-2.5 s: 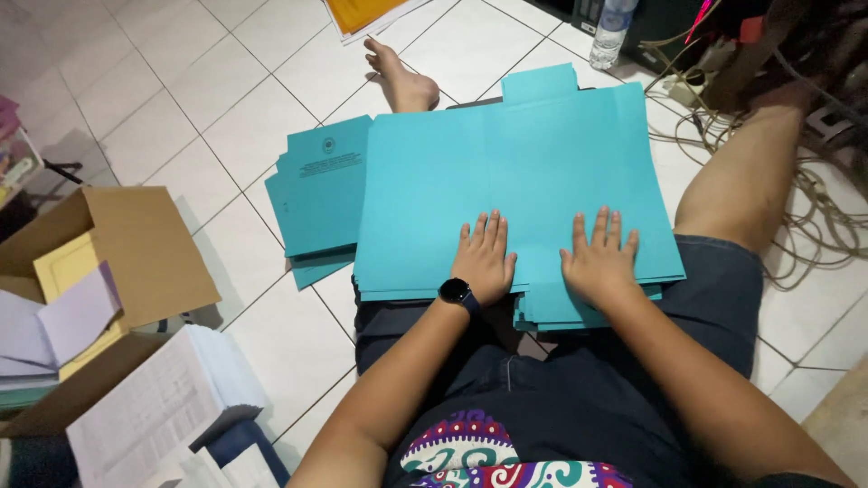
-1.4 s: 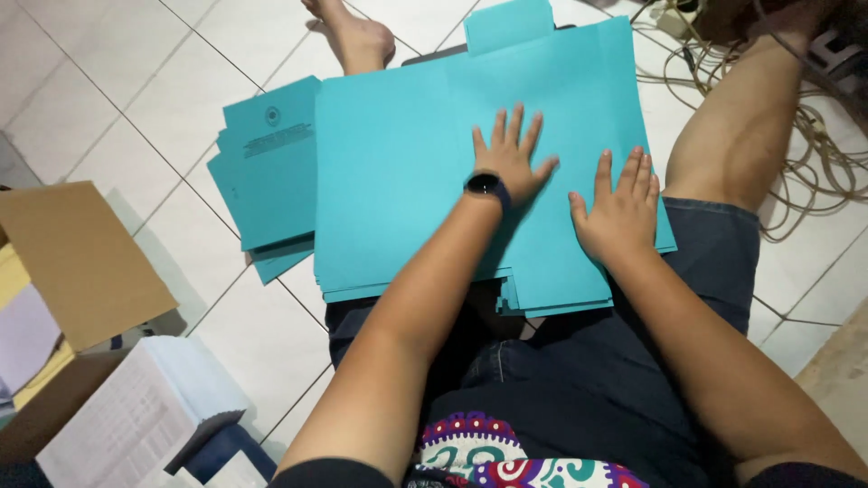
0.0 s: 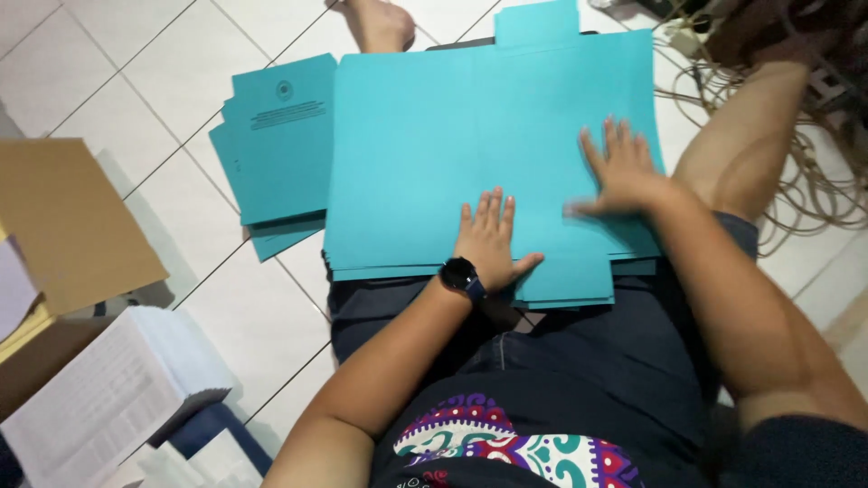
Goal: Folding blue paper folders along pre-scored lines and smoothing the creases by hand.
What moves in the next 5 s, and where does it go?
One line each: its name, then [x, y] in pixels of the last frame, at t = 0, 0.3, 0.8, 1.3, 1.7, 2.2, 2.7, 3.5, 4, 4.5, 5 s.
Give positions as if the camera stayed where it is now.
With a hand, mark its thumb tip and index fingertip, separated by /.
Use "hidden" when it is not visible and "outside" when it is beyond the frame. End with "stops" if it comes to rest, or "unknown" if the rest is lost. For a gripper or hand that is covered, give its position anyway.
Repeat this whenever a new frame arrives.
blue paper folder: [282, 140] [282, 140] [282, 140] [282, 140] [282, 140] [282, 140] [282, 140] [282, 140] [282, 140] [309, 148] [304, 153]
left hand: [540, 251]/[509, 200] [554, 143]/[542, 98] [563, 125]/[544, 80] [552, 205]/[543, 162] [548, 205]/[538, 161] [543, 208]/[520, 156] [543, 185]/[514, 142] [544, 149]/[525, 109] [516, 200]/[499, 162] [275, 163]/[266, 157] [258, 174]/[251, 171]
right hand: [566, 199]/[585, 130] [561, 283]/[564, 180] [551, 267]/[561, 176] [555, 221]/[570, 172] [559, 182]/[607, 138] [498, 79]/[513, 29] [575, 153]/[613, 113] [571, 166]/[613, 128] [532, 214]/[560, 166] [328, 194]/[328, 165] [340, 209]/[342, 195]

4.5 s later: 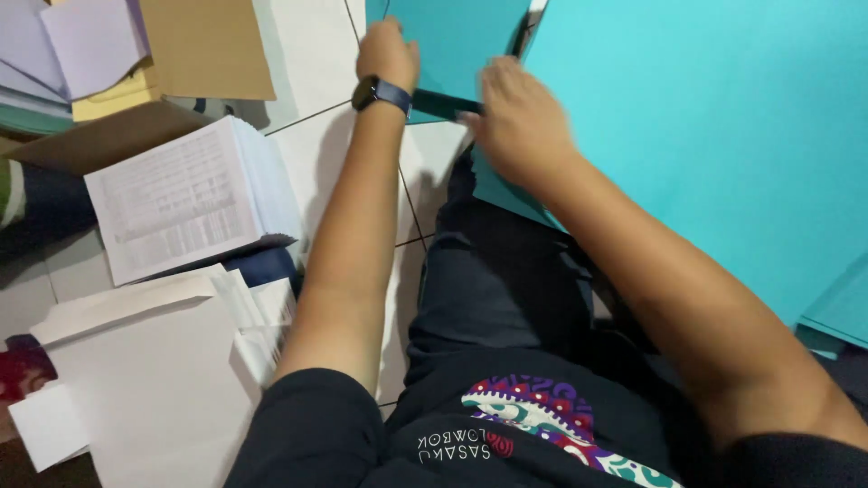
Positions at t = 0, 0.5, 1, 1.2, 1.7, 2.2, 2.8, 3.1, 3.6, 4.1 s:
blue paper folder: [454, 43] [442, 46] [435, 47] [439, 25] [756, 84] [782, 186] [781, 173] [775, 171] [783, 171] [759, 173]
left hand: [410, 47]/[402, 35] [379, 50]/[372, 43] [370, 37]/[358, 29] [357, 17]/outside [611, 149]/[594, 140] [674, 213]/[685, 175] [672, 224]/[681, 171] [669, 223]/[677, 169] [659, 206]/[676, 172] [667, 144]/[682, 127]
right hand: [474, 121]/[490, 85] [461, 134]/[466, 116] [459, 142]/[462, 130] [450, 107]/[450, 89] outside [846, 276]/outside [827, 267]/outside [823, 262]/[858, 253] outside [669, 220]/[669, 181]

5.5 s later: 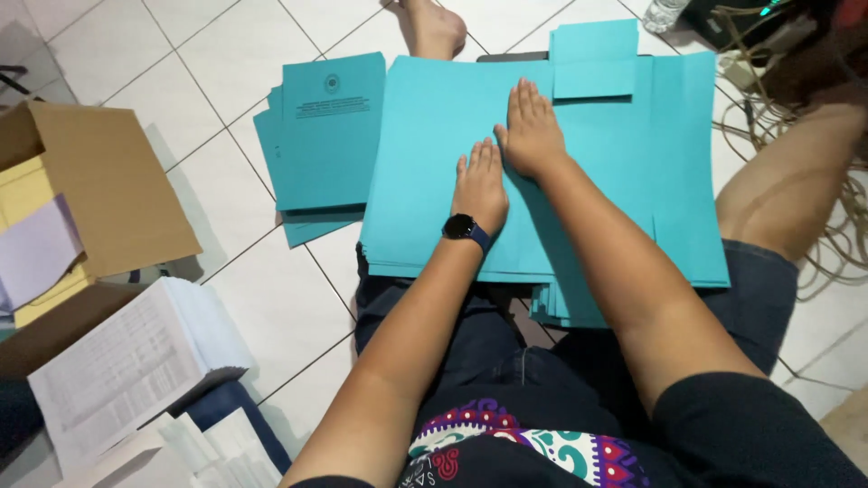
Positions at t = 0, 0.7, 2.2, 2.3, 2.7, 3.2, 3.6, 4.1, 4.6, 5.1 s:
left hand: [496, 180]/[495, 145] [545, 170]/[542, 137] [551, 174]/[536, 135] [548, 176]/[532, 134] [545, 175]/[529, 133] [549, 169]/[532, 127] [547, 167]/[532, 125] [545, 168]/[528, 127] [583, 163]/[592, 125] [580, 85]/[581, 47]
right hand: [499, 125]/[518, 88] [603, 236]/[604, 201] [637, 166]/[669, 128] [641, 135]/[670, 96] [639, 137]/[658, 95] [631, 254]/[629, 179] [530, 260]/[549, 207] [544, 232]/[579, 191] [581, 223]/[625, 182] [580, 232]/[626, 189]

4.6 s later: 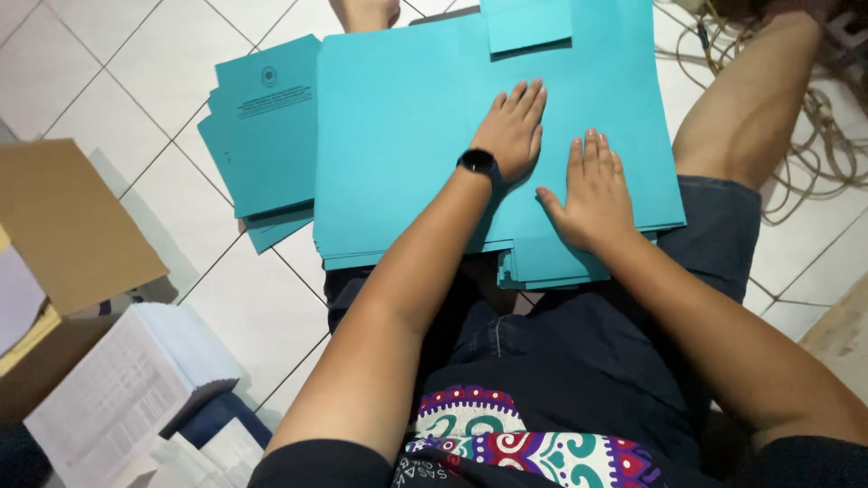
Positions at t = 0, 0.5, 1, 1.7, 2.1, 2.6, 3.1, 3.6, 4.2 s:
blue paper folder: [491, 133] [513, 118] [500, 124] [473, 125] [463, 127] [509, 142] [498, 149] [398, 162] [398, 162]
left hand: [538, 128]/[540, 88] [523, 47]/[517, 7] [555, 40]/[552, 2] [489, 108]/[479, 71] [476, 106]/[456, 69] [402, 133]/[382, 105] [346, 156]/[331, 155] [273, 177]/[266, 173] [254, 202]/[234, 207]
right hand: [542, 189]/[580, 141] [543, 199]/[582, 148] [540, 204]/[577, 151] [502, 96]/[522, 45] [570, 42]/outside [619, 136]/[649, 87] [652, 111]/[663, 101] [345, 191]/[346, 146] [329, 224]/[329, 216]

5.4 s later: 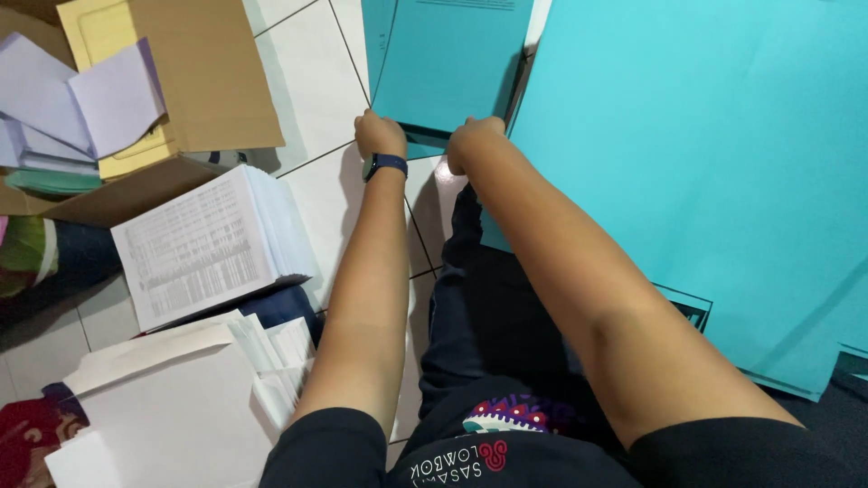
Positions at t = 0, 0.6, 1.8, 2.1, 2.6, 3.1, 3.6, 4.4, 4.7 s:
blue paper folder: [448, 57] [463, 45] outside outside outside outside outside [854, 240] [775, 188]
left hand: [382, 120]/[378, 120] [408, 86]/[406, 97] [692, 243]/[694, 178] [694, 248]/[702, 182] [689, 253]/[699, 182] [688, 255]/[697, 183] [679, 243]/[695, 186] [772, 177]/[787, 107] [662, 161]/[663, 116]
right hand: [471, 166]/[467, 145] [457, 154]/[470, 148] outside outside outside outside outside [668, 241]/[677, 201] [652, 232]/[675, 184]

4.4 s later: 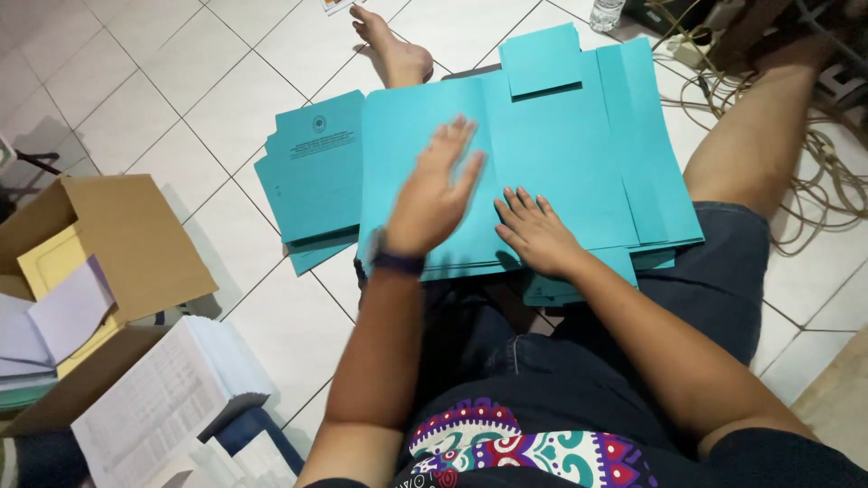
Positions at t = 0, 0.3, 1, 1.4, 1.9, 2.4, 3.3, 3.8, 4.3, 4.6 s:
blue paper folder: [522, 169] [518, 165] [515, 172] [516, 177] [502, 167] [490, 169] [489, 168] [499, 157] stops
left hand: [470, 155]/[466, 117] [472, 180]/[460, 153] [471, 187]/[456, 156] [476, 185]/[459, 156] [489, 188]/[479, 158] [491, 183]/[480, 149] [493, 183]/[473, 151] [496, 172]/[481, 142] stops
right hand: [498, 230]/[498, 202] [495, 231]/[495, 193] [493, 182]/[499, 146] [630, 214]/[622, 175] [657, 197]/[647, 161] [584, 131]/[608, 90] [584, 91]/[599, 53] [589, 182]/[585, 141] [535, 278]/[528, 199] [516, 230]/[529, 188]

